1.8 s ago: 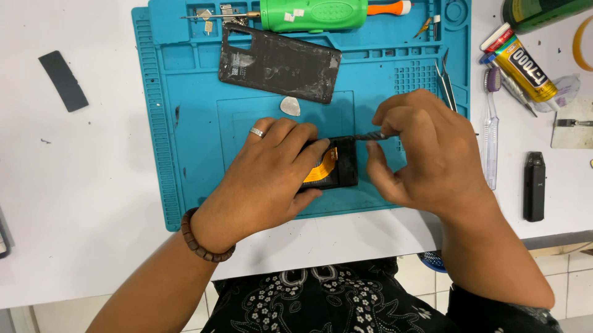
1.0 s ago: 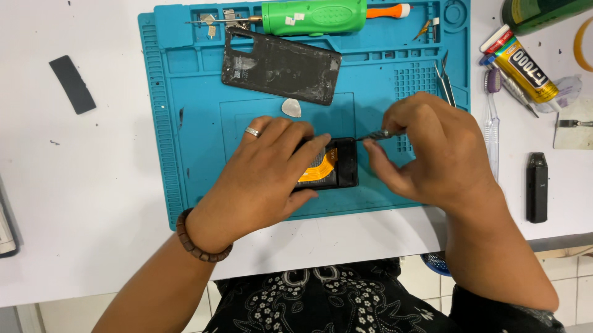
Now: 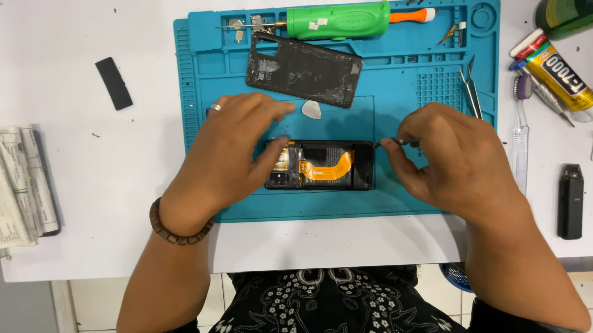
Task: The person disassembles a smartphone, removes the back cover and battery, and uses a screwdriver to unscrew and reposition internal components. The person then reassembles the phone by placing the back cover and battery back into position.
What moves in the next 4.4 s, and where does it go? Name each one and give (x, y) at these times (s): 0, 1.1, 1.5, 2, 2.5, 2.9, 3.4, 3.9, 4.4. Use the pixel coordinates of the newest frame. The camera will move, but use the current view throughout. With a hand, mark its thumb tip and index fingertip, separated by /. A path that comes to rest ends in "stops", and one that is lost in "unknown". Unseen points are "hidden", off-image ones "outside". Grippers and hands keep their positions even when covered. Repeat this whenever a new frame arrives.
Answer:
silver precision screwdriver: (400, 142) (427, 130) (439, 197) (416, 210) (413, 210) (411, 214) (405, 209) (406, 206) (401, 208)
left hand: (283, 138)/(294, 111) (315, 143)/(308, 133) (339, 166)/(328, 146) (344, 170)/(333, 152) (343, 169)/(332, 155) (343, 168)/(331, 154) (347, 169)/(335, 152) (347, 170)/(339, 145) (343, 168)/(332, 151)
right hand: (391, 138)/(412, 136) (434, 128)/(461, 120) (381, 190)/(424, 197) (358, 180)/(405, 205) (359, 178)/(401, 201) (359, 177)/(395, 204) (363, 174)/(392, 200) (361, 173)/(394, 199) (359, 176)/(389, 201)

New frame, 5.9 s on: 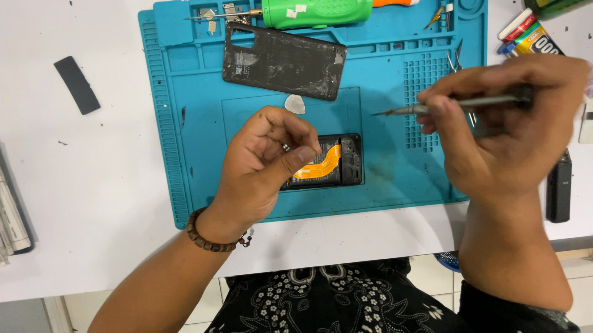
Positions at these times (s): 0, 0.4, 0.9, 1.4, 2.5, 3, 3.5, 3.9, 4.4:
silver precision screwdriver: (454, 104) (413, 149) (402, 152) (407, 148) (390, 142) (374, 150) (383, 146) (382, 146) (367, 150)
left hand: (311, 150)/(304, 137) (315, 152)/(309, 137) (312, 149)/(304, 135) (322, 157)/(316, 142) (288, 137)/(294, 126) (244, 115)/(248, 110) (258, 119)/(259, 126) (250, 115)/(258, 123) (245, 114)/(243, 119)
right hand: (440, 87)/(500, 81) (406, 152)/(453, 137) (392, 167)/(438, 152) (390, 153)/(444, 139) (373, 135)/(391, 125) (366, 154)/(379, 141) (371, 145)/(382, 134) (368, 144)/(383, 135) (372, 149)/(381, 144)

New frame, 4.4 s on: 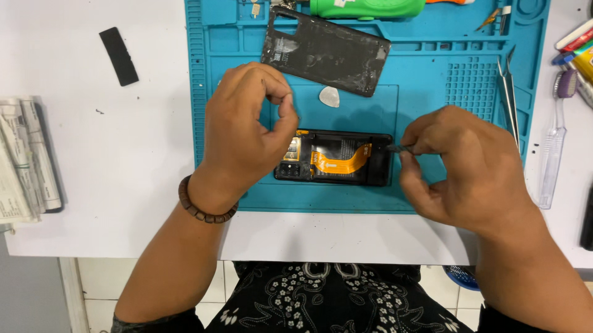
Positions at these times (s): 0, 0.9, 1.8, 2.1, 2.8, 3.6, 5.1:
silver precision screwdriver: (404, 149) (412, 152) (449, 150) (440, 155) (437, 148) (435, 150) (412, 156)
left hand: (284, 100)/(283, 105) (344, 136)/(342, 117) (352, 150)/(345, 130) (354, 146)/(348, 131) (355, 189)/(372, 135) (357, 189)/(370, 135) (274, 110)/(282, 104)
right hand: (408, 149)/(422, 144) (393, 147)/(412, 144) (429, 156)/(487, 144) (411, 164)/(471, 156) (421, 142)/(441, 143) (419, 142)/(443, 145) (420, 145)/(430, 153)

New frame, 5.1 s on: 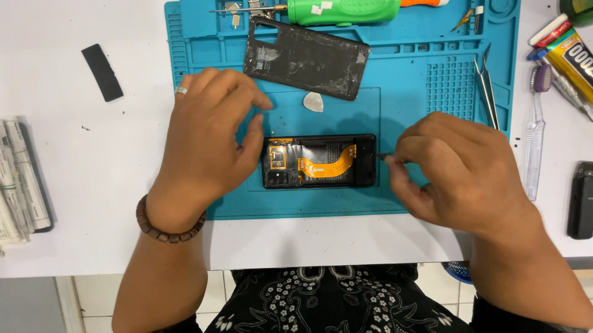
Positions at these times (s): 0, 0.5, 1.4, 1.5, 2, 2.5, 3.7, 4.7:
silver precision screwdriver: (393, 157) (397, 156) (394, 157) (396, 157) (445, 161) (434, 162) (425, 155) (398, 168)
left hand: (255, 118)/(263, 111) (274, 118)/(272, 125) (332, 166)/(331, 171) (343, 177)/(339, 183) (344, 173)/(346, 141) (338, 168)/(335, 126) (344, 191)/(353, 149) (345, 188)/(350, 149)
right hand: (400, 146)/(409, 154) (383, 146)/(413, 157) (371, 158)/(402, 149) (395, 155)/(399, 148) (422, 160)/(474, 153) (418, 165)/(468, 155) (416, 149)/(436, 152) (382, 164)/(407, 162)

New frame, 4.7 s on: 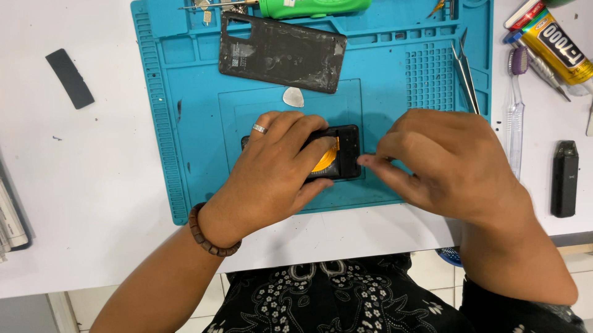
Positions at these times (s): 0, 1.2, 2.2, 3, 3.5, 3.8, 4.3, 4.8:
silver precision screwdriver: (378, 159) hidden (382, 158) (412, 152) (389, 160) (406, 160) (380, 169) (372, 170)
left hand: (330, 183)/(331, 143) (289, 133)/(290, 108) (257, 116)/(250, 127) (310, 153)/(292, 125) (310, 148)/(291, 127) (332, 164)/(321, 128) (333, 183)/(336, 139) (333, 182)/(333, 139)
right hand: (362, 156)/(386, 152) (366, 150)/(389, 164) (368, 147)/(384, 152) (396, 162)/(451, 154) (386, 172)/(420, 178) (389, 167)/(423, 164) (395, 161)/(391, 176) (390, 161)/(385, 174)

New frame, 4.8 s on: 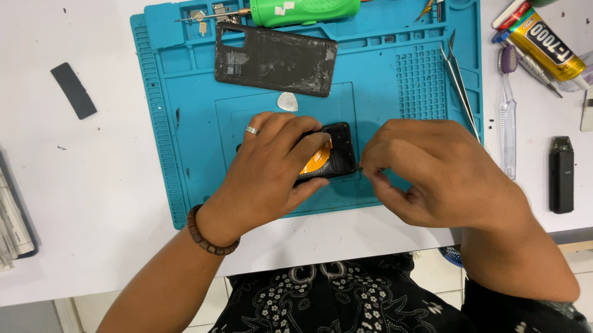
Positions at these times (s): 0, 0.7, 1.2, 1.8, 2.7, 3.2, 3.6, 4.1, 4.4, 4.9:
silver precision screwdriver: (361, 169) hidden hidden (363, 170) (384, 159) (397, 151) (394, 154) (373, 160) (396, 164) (354, 171)
left hand: (328, 183)/(325, 141) (329, 182)/(325, 141) (325, 174)/(315, 129) (253, 124)/(258, 131) (254, 123)/(252, 133) (298, 147)/(285, 124) (302, 155)/(288, 127) (305, 148)/(291, 130) (327, 175)/(318, 128) (319, 186)/(320, 136)
right hand: (379, 161)/(374, 173) (360, 165)/(382, 176) (359, 159)/(386, 176) (349, 173)/(368, 163) (360, 159)/(366, 164) (381, 159)/(421, 156) (380, 162)/(421, 156) (372, 169)/(393, 173) (382, 161)/(412, 153) (360, 164)/(360, 167)

